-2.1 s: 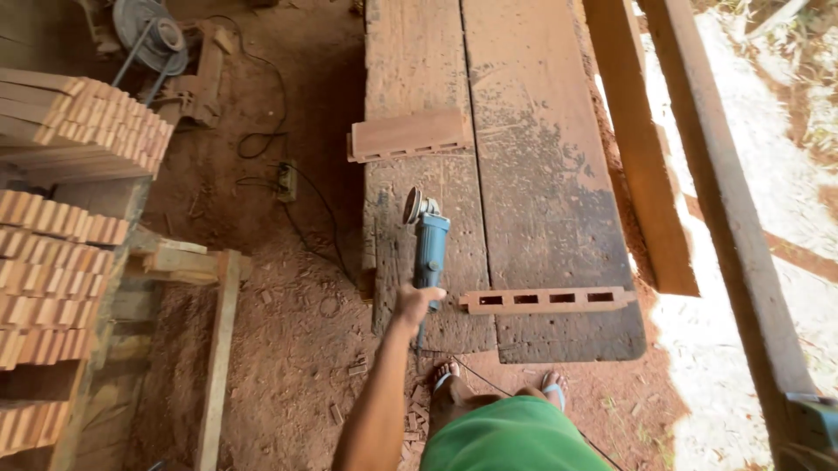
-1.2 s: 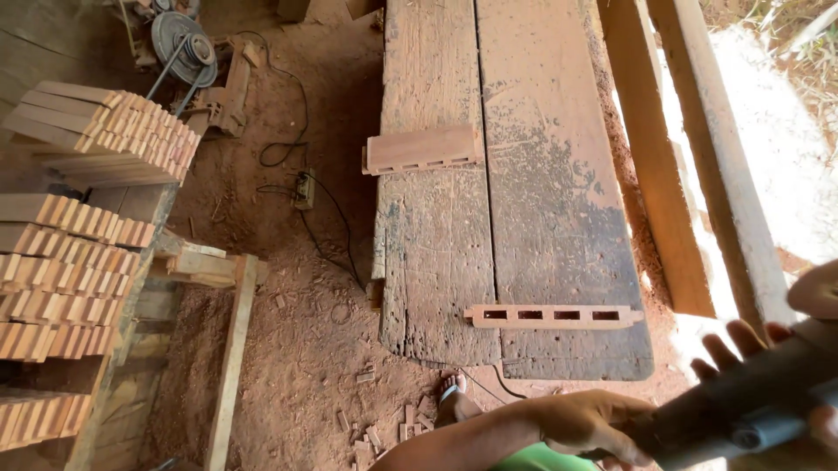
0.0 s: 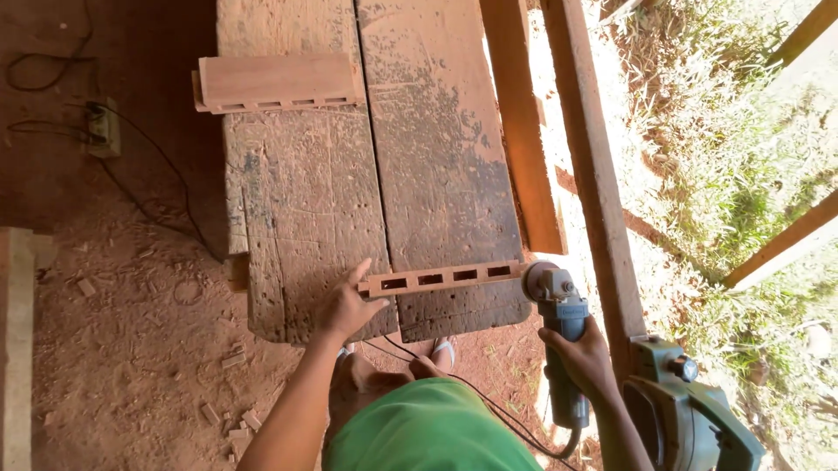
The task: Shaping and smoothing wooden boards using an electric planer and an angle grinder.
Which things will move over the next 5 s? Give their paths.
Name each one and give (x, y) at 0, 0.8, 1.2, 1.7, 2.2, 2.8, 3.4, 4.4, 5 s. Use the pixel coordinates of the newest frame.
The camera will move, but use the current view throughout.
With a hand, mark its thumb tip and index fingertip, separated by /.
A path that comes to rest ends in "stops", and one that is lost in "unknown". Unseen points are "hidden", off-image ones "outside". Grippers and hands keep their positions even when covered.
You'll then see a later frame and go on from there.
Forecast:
blue angle grinder: (566, 330) (552, 327) (533, 324) (495, 329) (451, 331) (401, 335) (514, 353) (578, 314) (548, 313)
slotted wooden board: (448, 277) (443, 277) (437, 277) (419, 281) (412, 282) (411, 281) (401, 273) (470, 272) (461, 270)
left hand: (386, 300)/(369, 259) (388, 300)/(386, 286) (386, 302)/(388, 284) (388, 300)/(390, 285) (392, 299)/(392, 284) (390, 299)/(390, 287) (397, 306)/(394, 286) (399, 306)/(396, 287) (399, 309)/(403, 289)
right hand: (542, 336)/(561, 325) (531, 331)/(546, 320) (499, 327)/(530, 323) (455, 337)/(490, 325) (412, 345)/(451, 319) (364, 355)/(399, 313) (490, 365)/(516, 346) (556, 315)/(573, 303) (507, 313)/(539, 303)

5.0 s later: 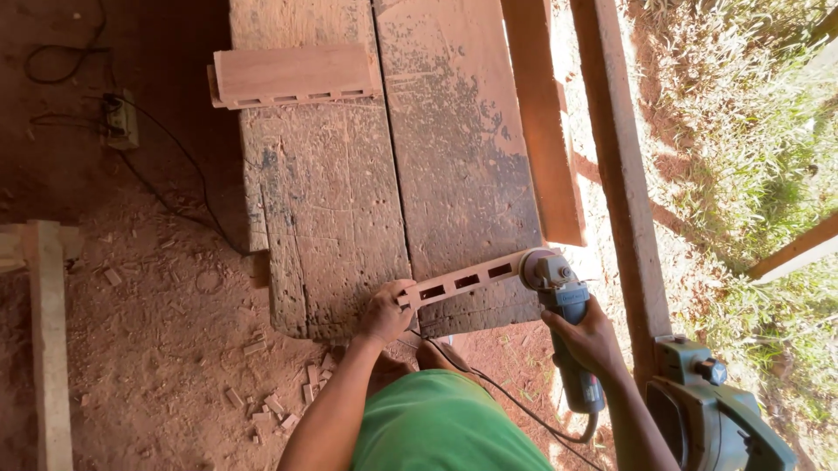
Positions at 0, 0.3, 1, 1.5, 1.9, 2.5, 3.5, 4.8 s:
blue angle grinder: (567, 315) (534, 318) (460, 334) (472, 336) (524, 324) (580, 310) (559, 306) (575, 308)
right hand: (525, 316)/(557, 304) (495, 325)/(529, 304) (427, 352)/(456, 306) (452, 353)/(471, 312) (487, 331)/(517, 300) (551, 307)/(577, 296) (530, 307)/(554, 289) (534, 307)/(565, 299)

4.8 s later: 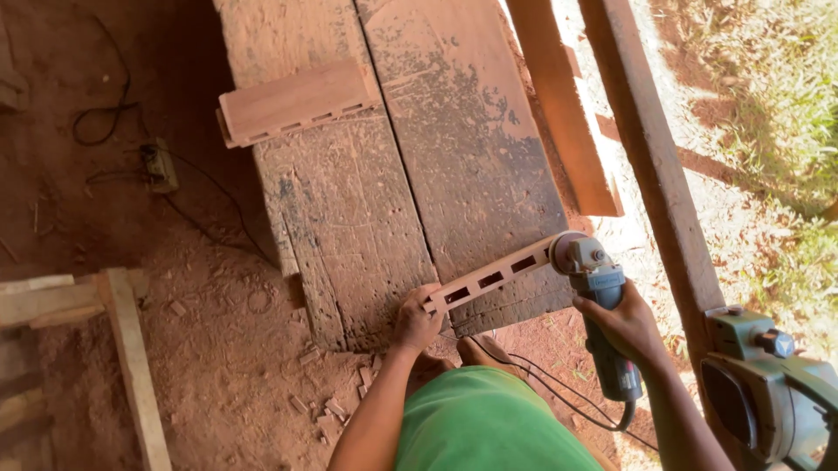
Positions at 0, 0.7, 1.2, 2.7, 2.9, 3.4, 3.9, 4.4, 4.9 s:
blue angle grinder: (602, 300) (518, 332) (466, 351) (604, 313) (593, 317) (527, 321) (491, 329) (516, 324) (577, 312)
left hand: (445, 306)/(440, 288) (442, 311)/(444, 290) (439, 317)/(431, 294) (447, 318)/(428, 264) stops
right hand: (558, 304)/(592, 290) (479, 350)/(513, 312) (454, 378)/(462, 320) (576, 305)/(602, 304) (552, 308)/(586, 304) (496, 328)/(529, 303) (464, 339)/(495, 307) (484, 330)/(514, 302) (544, 314)/(573, 298)

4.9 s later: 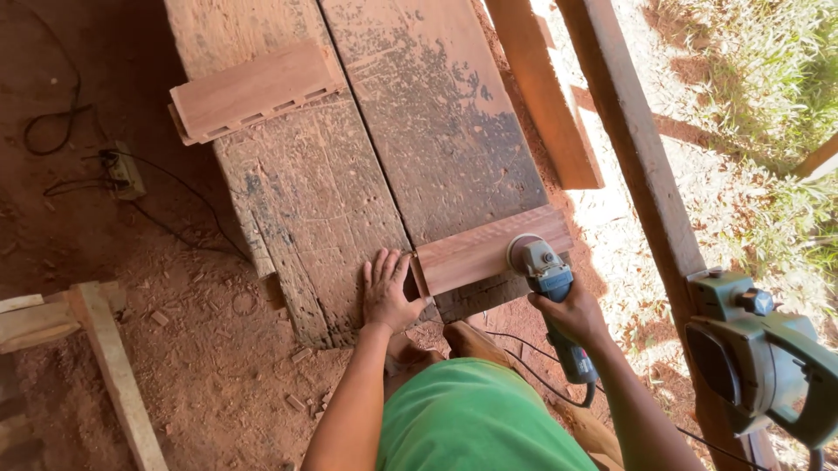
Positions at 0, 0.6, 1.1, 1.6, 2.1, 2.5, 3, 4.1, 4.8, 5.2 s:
blue angle grinder: (555, 294) (614, 283) (526, 286) (475, 294) (478, 290) (523, 275) (565, 264) (492, 293) (457, 299) (514, 286)
slotted wooden board: (492, 250) (492, 252) (483, 259) (482, 262) (478, 263) (477, 261) (486, 258) (480, 260) stops
right hand: (522, 299)/(551, 280) (573, 273)/(602, 275) (489, 294)/(522, 279) (443, 311)/(472, 286) (447, 305)/(474, 279) (485, 285)/(516, 270) (529, 267)/(558, 259) (461, 309)/(491, 287) (433, 315)/(456, 279) (483, 302)/(508, 275)

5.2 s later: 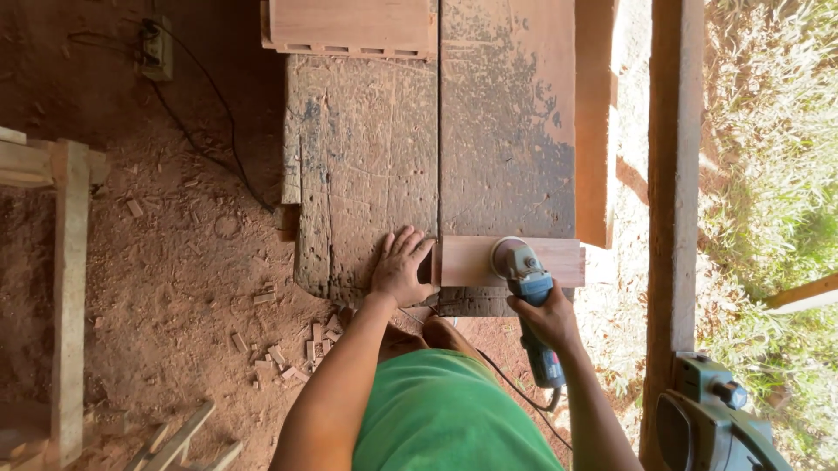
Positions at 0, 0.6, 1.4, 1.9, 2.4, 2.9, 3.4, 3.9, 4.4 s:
blue angle grinder: (533, 298) (587, 301) (589, 317) (550, 319) (501, 316) (477, 315) (549, 316) (603, 314) (569, 298)
right hand: (500, 302)/(528, 287) (553, 295)/(579, 294) (556, 302)/(581, 308) (516, 311)/(544, 308) (470, 317)/(500, 303) (448, 320)/(481, 294) (518, 312)/(545, 300) (574, 302)/(597, 302) (535, 293)/(561, 284)

